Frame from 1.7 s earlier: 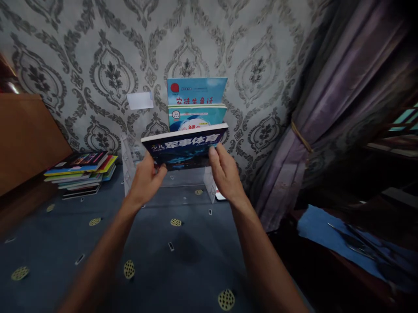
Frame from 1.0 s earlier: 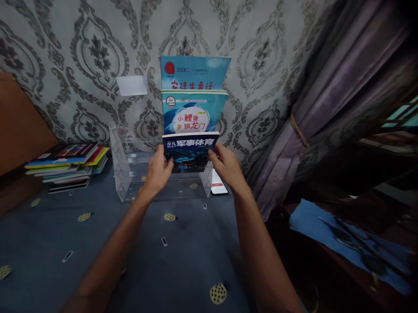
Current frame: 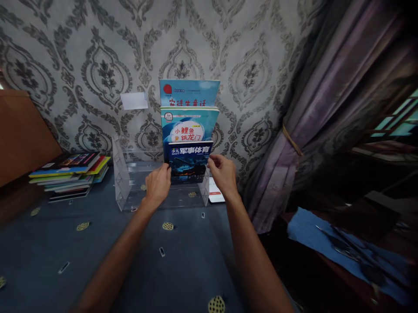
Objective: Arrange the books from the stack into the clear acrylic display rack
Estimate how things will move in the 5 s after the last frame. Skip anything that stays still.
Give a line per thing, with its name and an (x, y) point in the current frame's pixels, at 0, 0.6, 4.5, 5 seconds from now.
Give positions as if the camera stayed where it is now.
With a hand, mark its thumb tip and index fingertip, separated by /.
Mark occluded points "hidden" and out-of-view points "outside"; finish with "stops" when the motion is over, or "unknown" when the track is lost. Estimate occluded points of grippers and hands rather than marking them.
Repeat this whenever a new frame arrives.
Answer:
black book with pink trim: (67, 163) (67, 163) (66, 167) (63, 171)
left hand: (169, 169)/(169, 169) (169, 166)/(168, 167) (77, 178)/(75, 175) (68, 187)/(72, 172)

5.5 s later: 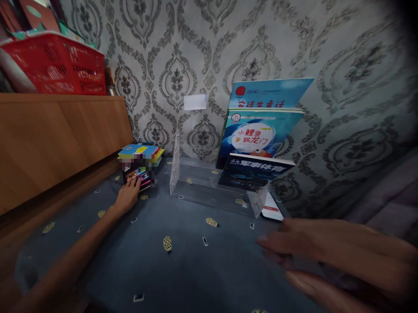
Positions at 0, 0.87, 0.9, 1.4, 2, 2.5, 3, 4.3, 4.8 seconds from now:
black book with pink trim: (138, 177) (146, 219) (146, 220) (152, 235) (192, 242) (199, 243) (177, 229) stops
left hand: (131, 192)/(140, 179) (151, 215)/(150, 202) (152, 216)/(152, 204) (158, 236)/(161, 219) (196, 244)/(204, 231) (208, 247)/(208, 228) (209, 241)/(201, 225) (207, 238)/(203, 235) (208, 240)/(204, 235)
right hand: (289, 271)/(272, 237) (202, 239)/(196, 230) (202, 240)/(197, 231) (203, 241)/(198, 233) (212, 229)/(208, 219) (218, 228)/(214, 217) (213, 231)/(208, 225) (221, 224)/(213, 221) (220, 227)/(211, 222)

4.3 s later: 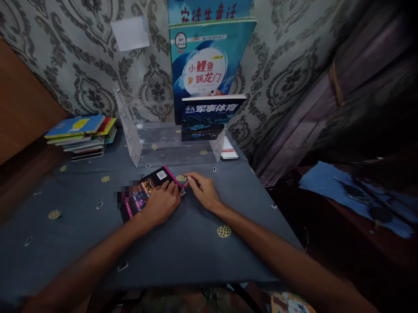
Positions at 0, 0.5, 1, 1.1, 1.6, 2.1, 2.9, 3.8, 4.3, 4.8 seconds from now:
black book with pink trim: (151, 195) (152, 195) (151, 195) (149, 195) (150, 200) (164, 195) (166, 190) stops
left hand: (179, 193)/(176, 191) (180, 194)/(177, 191) (180, 196)/(177, 189) (178, 193)/(175, 190) (155, 178)/(153, 177) (154, 176)/(151, 177) (161, 182)/(164, 179) (184, 216)/(186, 202) (183, 211)/(185, 205) (183, 210)/(183, 206)
right hand: (188, 177)/(181, 177) (187, 180)/(178, 179) (181, 188)/(180, 192) (181, 188)/(181, 194) (179, 192)/(177, 196) (181, 180)/(178, 175) (183, 175)/(178, 170) (184, 188)/(179, 179) (187, 191)/(185, 197) (186, 196)/(189, 203)

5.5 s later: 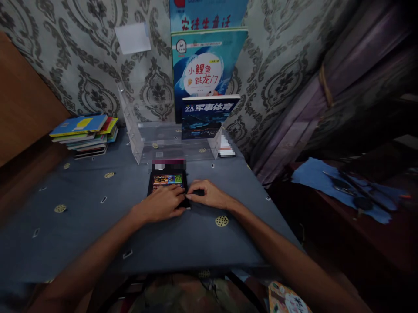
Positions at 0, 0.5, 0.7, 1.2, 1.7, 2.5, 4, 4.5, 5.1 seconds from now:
left hand: (184, 208)/(183, 201) (186, 208)/(184, 200) (188, 208)/(185, 199) (181, 217)/(188, 207) (177, 220)/(187, 210) (172, 222)/(180, 212) (154, 222)/(158, 211) (173, 223)/(180, 212) (184, 212)/(189, 205)
right hand: (186, 196)/(187, 199) (186, 208)/(187, 204) (186, 208)/(189, 204) (186, 208)/(186, 203) (191, 220)/(183, 214) (190, 219)/(180, 211) (192, 217)/(180, 213) (192, 217)/(183, 213) (193, 216)/(185, 213)

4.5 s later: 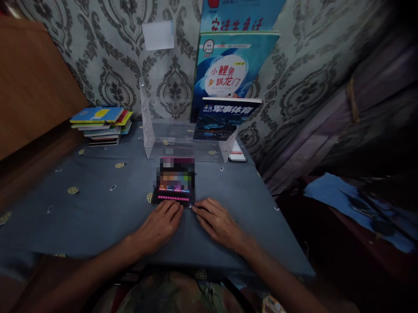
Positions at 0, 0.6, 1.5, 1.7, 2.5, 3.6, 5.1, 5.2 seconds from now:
left hand: (177, 218)/(185, 209) (190, 209)/(196, 204) (194, 203)/(196, 202) (193, 200)/(196, 201) (194, 196)/(198, 195) (194, 192)/(198, 189) (194, 180)/(198, 177) (194, 178)/(198, 176)
right hand: (197, 215)/(189, 210) (199, 214)/(190, 211) (199, 212)/(191, 210) (196, 210)/(191, 208) (197, 206)/(189, 204) (196, 205)/(189, 200) (194, 195)/(187, 186) (193, 192)/(187, 185)

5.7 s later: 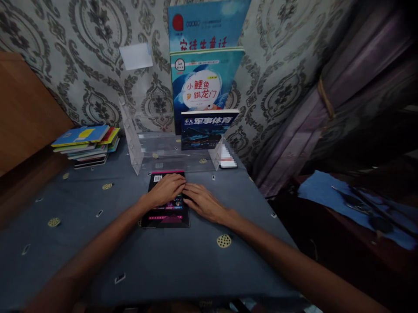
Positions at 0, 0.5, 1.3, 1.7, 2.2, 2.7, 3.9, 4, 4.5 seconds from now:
black book with pink trim: (167, 197) (166, 199) (166, 198) (166, 199) (166, 199) (166, 210) (162, 253) (161, 257) (154, 271)
left hand: (184, 186)/(187, 184) (182, 179)/(185, 177) (164, 180)/(167, 176) (155, 182)/(157, 178) (146, 186)/(157, 178) (147, 194)/(159, 185) (159, 216)/(173, 211) (159, 218)/(175, 214) (156, 223)/(172, 224)
right hand: (183, 200)/(177, 192) (183, 190)/(179, 181) (182, 183)/(179, 175) (183, 190)/(180, 180) (183, 195)/(180, 185) (185, 213)/(180, 198) (162, 293)/(156, 276) (158, 294)/(152, 281) outside/(152, 310)

